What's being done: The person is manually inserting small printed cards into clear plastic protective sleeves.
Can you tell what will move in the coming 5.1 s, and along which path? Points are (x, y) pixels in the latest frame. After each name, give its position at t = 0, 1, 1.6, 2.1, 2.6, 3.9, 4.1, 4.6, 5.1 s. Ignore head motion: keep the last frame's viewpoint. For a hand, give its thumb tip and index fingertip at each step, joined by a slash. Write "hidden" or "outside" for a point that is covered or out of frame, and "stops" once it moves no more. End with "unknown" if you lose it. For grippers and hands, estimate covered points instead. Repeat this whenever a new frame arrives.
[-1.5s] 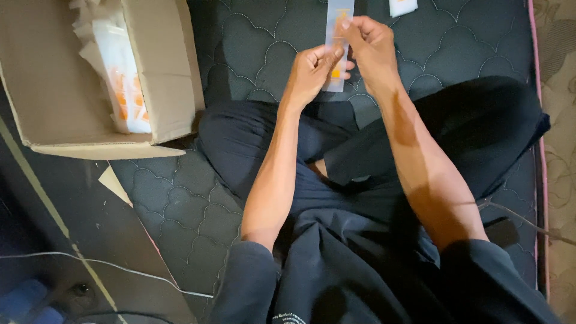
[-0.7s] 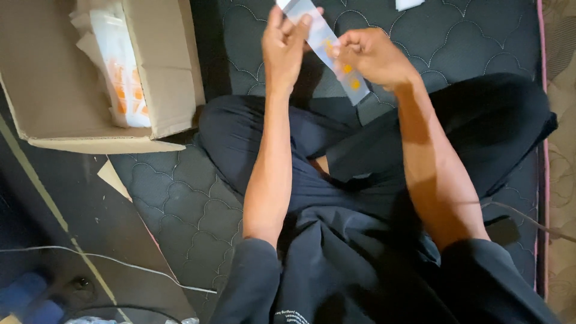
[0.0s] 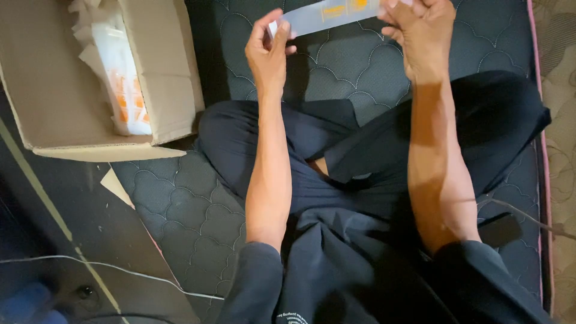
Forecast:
clear plastic sleeve with orange print: (335, 13) (341, 8) (346, 15) (347, 15) (348, 11) (352, 20) (354, 18) (360, 4) (350, 21)
left hand: (285, 24)/(279, 12) (301, 27)/(298, 18) (313, 30)/(313, 20) (315, 30)/(311, 19) (299, 25)/(298, 26) (283, 28)/(289, 31) (285, 28)/(289, 28) (325, 24)/outside outside/(344, 19)
right hand: (388, 0)/outside (385, 0)/outside (349, 17)/(349, 11) (361, 10)/(357, 8) outside/(377, 0) (387, 4)/(400, 11) (393, 4)/(398, 6) (361, 10)/outside outside/(357, 2)

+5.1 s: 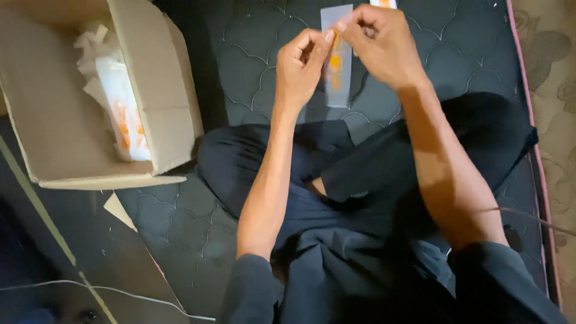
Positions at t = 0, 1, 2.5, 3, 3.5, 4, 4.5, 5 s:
clear plastic sleeve with orange print: (337, 56) (336, 46) (344, 33) (293, 40) (290, 33) (329, 10) (330, 56) (334, 38)
left hand: (331, 38)/(331, 54) (329, 42)/(341, 50) (336, 57)/(345, 64) (289, 32)/(305, 17) (265, 34)/(276, 15) (294, 37)/(301, 33) (307, 39)/(315, 42) (324, 46)/(325, 59)
right hand: (339, 22)/(343, 37) outside/(354, 31) (345, 8)/(344, 22) (316, 52)/(314, 58) (340, 38)/(345, 34) (376, 3)/(376, 6) (328, 49)/(330, 42) (340, 25)/(341, 36)

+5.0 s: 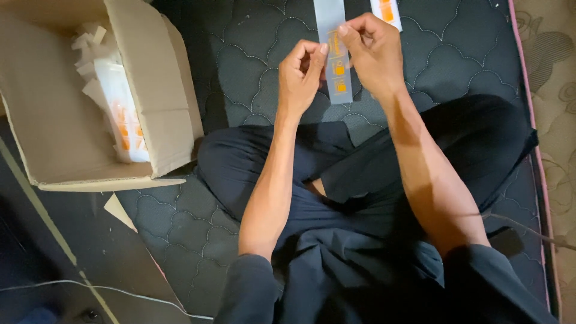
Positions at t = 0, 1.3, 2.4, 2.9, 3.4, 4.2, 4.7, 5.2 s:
clear plastic sleeve with orange print: (335, 40) (298, 53) (338, 23) outside outside hidden hidden hidden
white stack of orange-printed sleeves: (386, 11) (386, 11) (386, 11) (386, 11) (386, 11) outside outside outside
left hand: (325, 49)/(325, 62) (255, 33)/(269, 21) outside/(317, 4) outside outside outside outside outside
right hand: (341, 28)/(342, 38) (324, 71)/(327, 72) (366, 41)/(364, 18) outside outside (370, 1)/outside (370, 14)/outside outside

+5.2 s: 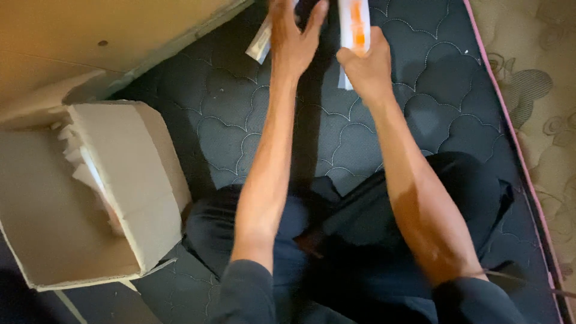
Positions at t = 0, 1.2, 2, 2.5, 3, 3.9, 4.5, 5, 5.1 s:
white stack of orange-printed sleeves: (356, 18) (304, 59) (303, 54) (300, 51) (294, 50) (283, 58) (336, 37) (334, 46) (335, 43)
long grayish plastic packet: (266, 34) (266, 34) (266, 34) (266, 34) (266, 34) (266, 34) (274, 14) (310, 31) (310, 30)
left hand: (316, 1)/outside outside outside (240, 0)/outside (231, 16)/outside (244, 23)/(268, 6) (281, 31)/(265, 10) (306, 45)/(295, 20) (306, 45)/(296, 22)
right hand: (345, 55)/(355, 43) (337, 81)/(336, 67) (341, 76)/(348, 63) (338, 79)/(342, 70) (340, 78)/(340, 63) (326, 87)/(328, 73) (359, 67)/(357, 63) (362, 81)/(363, 87) (354, 76)/(370, 74)

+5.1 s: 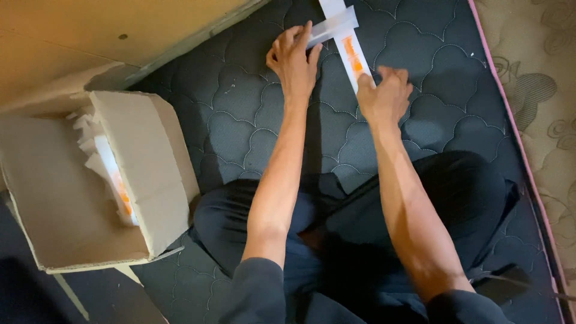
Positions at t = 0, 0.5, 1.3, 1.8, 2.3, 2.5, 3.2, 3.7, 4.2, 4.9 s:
long grayish plastic packet: (324, 30) (310, 34) (287, 67) stops
clear plastic sleeve with orange print: hidden hidden hidden (104, 154) (181, 105) (292, 95) (314, 105) (316, 119) (320, 110) (320, 105)
left hand: (318, 46)/(309, 23) (301, 48)/(287, 23) (154, 132)/(142, 148) (116, 154)/(120, 162) (169, 111)/(164, 103) (275, 110)/(264, 87) (310, 121)/(318, 120) (316, 114)/(330, 113) (307, 113)/(330, 112) (315, 118)/(330, 114)
right hand: (364, 76)/(380, 75) (345, 76)/(370, 51) (153, 195)/(147, 185) (148, 195)/(133, 174) (236, 117)/(226, 101) (300, 90)/(297, 92) (326, 74)/(320, 80) (325, 85)/(330, 89) (337, 68)/(335, 72) (339, 72)/(332, 70)

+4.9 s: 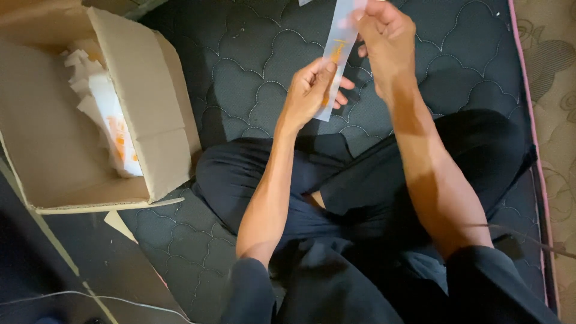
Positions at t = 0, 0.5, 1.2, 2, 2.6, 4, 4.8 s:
clear plastic sleeve with orange print: (338, 52) (345, 44) (319, 31) (316, 46) (321, 61) (329, 61) (336, 46)
left hand: (333, 64)/(346, 65) (334, 71)/(346, 69) (313, 45)/(313, 33) (322, 44)/(323, 49) (311, 44)/(344, 51) (312, 64)/(311, 77) (298, 37)/(303, 28)
right hand: (362, 15)/(355, 13) (367, 4)/(364, 3) (355, 12)/(333, 10) (334, 25)/(332, 25) (341, 19)/(338, 18) (331, 45)/(328, 33) (328, 40)/(327, 44)

